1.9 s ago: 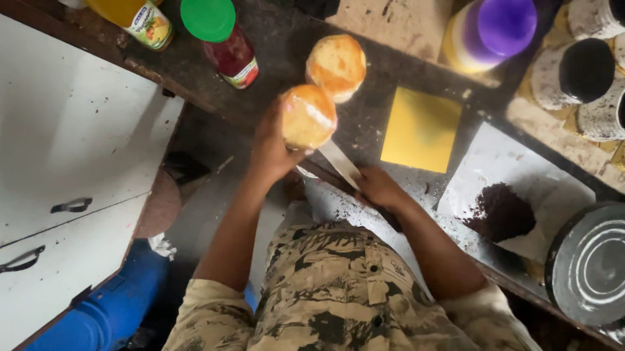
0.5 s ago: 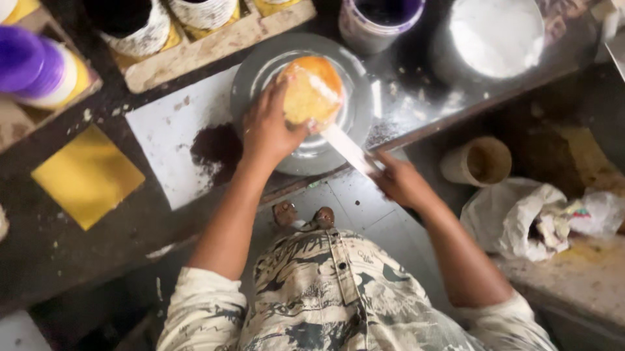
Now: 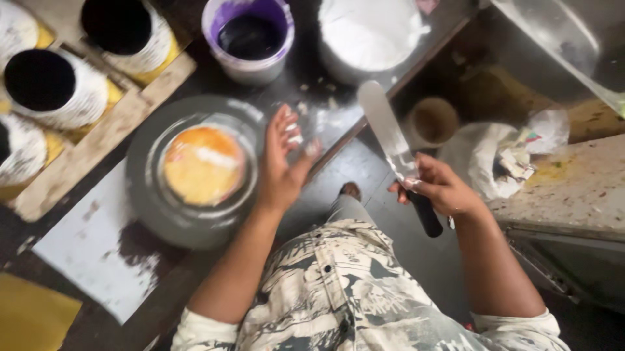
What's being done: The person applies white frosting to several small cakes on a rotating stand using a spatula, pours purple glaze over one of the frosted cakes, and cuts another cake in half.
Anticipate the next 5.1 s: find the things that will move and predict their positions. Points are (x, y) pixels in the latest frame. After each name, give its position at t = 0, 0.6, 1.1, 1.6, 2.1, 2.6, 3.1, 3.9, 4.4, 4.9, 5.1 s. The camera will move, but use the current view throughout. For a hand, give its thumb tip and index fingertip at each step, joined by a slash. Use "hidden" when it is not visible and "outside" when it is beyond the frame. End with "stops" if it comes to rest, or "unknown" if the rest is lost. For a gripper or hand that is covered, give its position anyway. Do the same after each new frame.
black-handled icing spatula: (399, 159) (384, 102) (340, 100) (340, 140) (336, 95) (343, 105) (335, 108) (324, 140) (359, 85) (337, 97) (355, 68)
metal pot of white frosting: (369, 33) (298, 78) (292, 73) (301, 79) (295, 74) (296, 87) (281, 76) (286, 84) (282, 81) (282, 84) (278, 80)
left hand: (310, 145)/(282, 112) (272, 76)/(270, 58) (269, 72)/(276, 54) (295, 71)/(285, 53) (302, 68)/(289, 48) (299, 72)/(282, 52) (293, 72)/(277, 51) stops
right hand: (410, 181)/(404, 171) (391, 118)/(387, 110) (351, 101)/(332, 98) (343, 127)/(329, 124) (345, 95)/(344, 93) (346, 107)/(337, 97) (341, 114)/(330, 112) (334, 139)/(314, 123) (359, 95)/(345, 90) (347, 104)/(333, 96) (361, 86)/(343, 80)

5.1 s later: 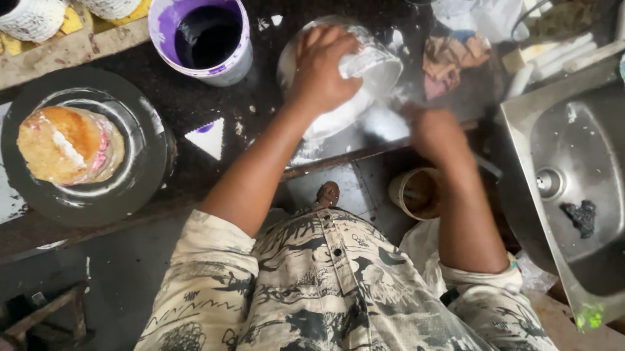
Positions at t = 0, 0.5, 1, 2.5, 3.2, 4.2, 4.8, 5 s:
small round layered cake: (67, 145) (67, 145) (67, 145) (194, 158) (203, 169) stops
black-handled icing spatula: (410, 113) (380, 166) (278, 128) (284, 118) (294, 164) (287, 157) (273, 118) (244, 143)
round gray cake turntable: (85, 146) (85, 146) (85, 146) (85, 146) (195, 164) (160, 191) (123, 210) (133, 231)
metal pot of white frosting: (340, 76) (320, 71) (421, 122) stops
left hand: (356, 78)/(353, 51) (284, 57)/(279, 39) (291, 181)/(264, 153) (214, 186)/(138, 166) (172, 206)/(146, 201) (185, 208)/(184, 194) (195, 209)/(189, 194) (207, 203)/(197, 194)
right hand: (404, 132)/(393, 116) (387, 170)/(377, 156) (315, 167)/(299, 154) (304, 144)/(296, 124) (299, 171)/(291, 165) (291, 167)/(275, 156) (287, 137)/(270, 127) (268, 155)/(255, 145)

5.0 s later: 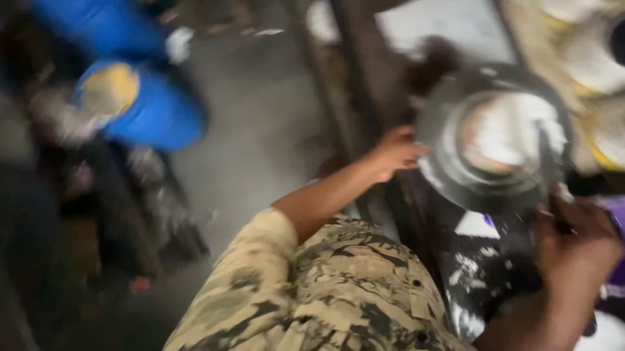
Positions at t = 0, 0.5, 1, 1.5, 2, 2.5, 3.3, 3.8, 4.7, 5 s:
black-handled icing spatula: (555, 190) (507, 193) (557, 240) (568, 255) (583, 266) (565, 235) (542, 239) (534, 248) (544, 236) (546, 241)
round gray cake turntable: (494, 138) (501, 184) (501, 184) (580, 174) (565, 177) (553, 176) (543, 171) (527, 161) (540, 156) (540, 160)
left hand: (426, 149)/(421, 132) (431, 165)/(428, 150) (417, 153)/(415, 147) (442, 161)/(439, 155) (429, 161)/(429, 143) (428, 174)/(429, 163) (457, 106)/(450, 90) (531, 76)/(516, 58) (424, 180)/(421, 173) (417, 122)/(413, 114)
right hand: (547, 217)/(558, 203) (501, 221)/(512, 210) (544, 250)/(554, 241) (561, 267)/(571, 267) (563, 268)/(575, 259) (541, 257)/(555, 247) (531, 257)/(546, 243) (534, 248)/(548, 234) (538, 262)/(540, 247) (539, 262)/(540, 247)

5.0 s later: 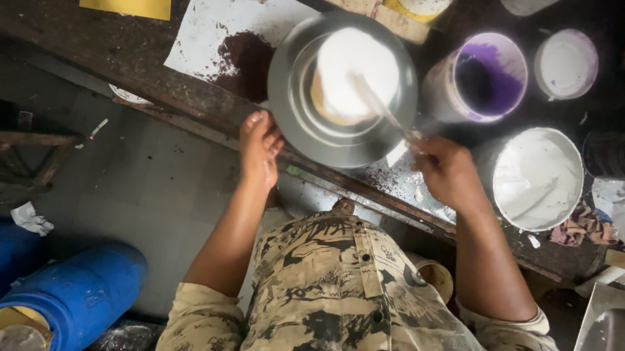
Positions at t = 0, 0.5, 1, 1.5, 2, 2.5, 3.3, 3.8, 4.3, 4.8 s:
black-handled icing spatula: (412, 138) (414, 106) (404, 141) (591, 185) (541, 228) (502, 227) (485, 232) (419, 152) (424, 103) (361, 83)
round gray cake turntable: (342, 90) (344, 87) (347, 91) (365, 94) (365, 94) (365, 94) (365, 94) (365, 94) (312, 100) (292, 93)
metal pot of white frosting: (535, 178) (535, 178) (535, 178) (535, 178) (508, 182) (502, 169) (473, 141) (524, 194) stops
left hand: (262, 118)/(258, 112) (297, 139)/(298, 133) (294, 136)/(291, 128) (393, 193)/(395, 173) (462, 140)/(473, 130) (463, 146)/(486, 138) (417, 122)/(415, 122) (309, 157)/(306, 148) (307, 158)/(309, 149) (306, 153)/(309, 136)
right hand: (419, 157)/(413, 146) (413, 140)/(409, 128) (412, 146)/(409, 136) (579, 196)/(585, 192) (533, 225)/(532, 228) (482, 226)/(475, 216) (490, 233)/(478, 224) (426, 180)/(424, 165) (438, 121)/(433, 108) (338, 110)/(307, 105)

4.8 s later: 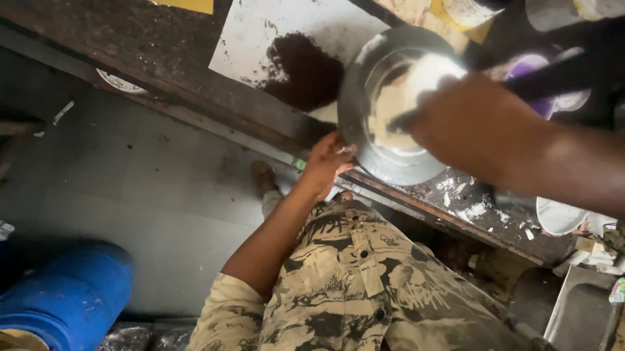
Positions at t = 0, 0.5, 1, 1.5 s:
right hand: (436, 124)/(393, 112) (437, 125)/(391, 122) (451, 129)/(409, 118) (457, 119)/(413, 111)

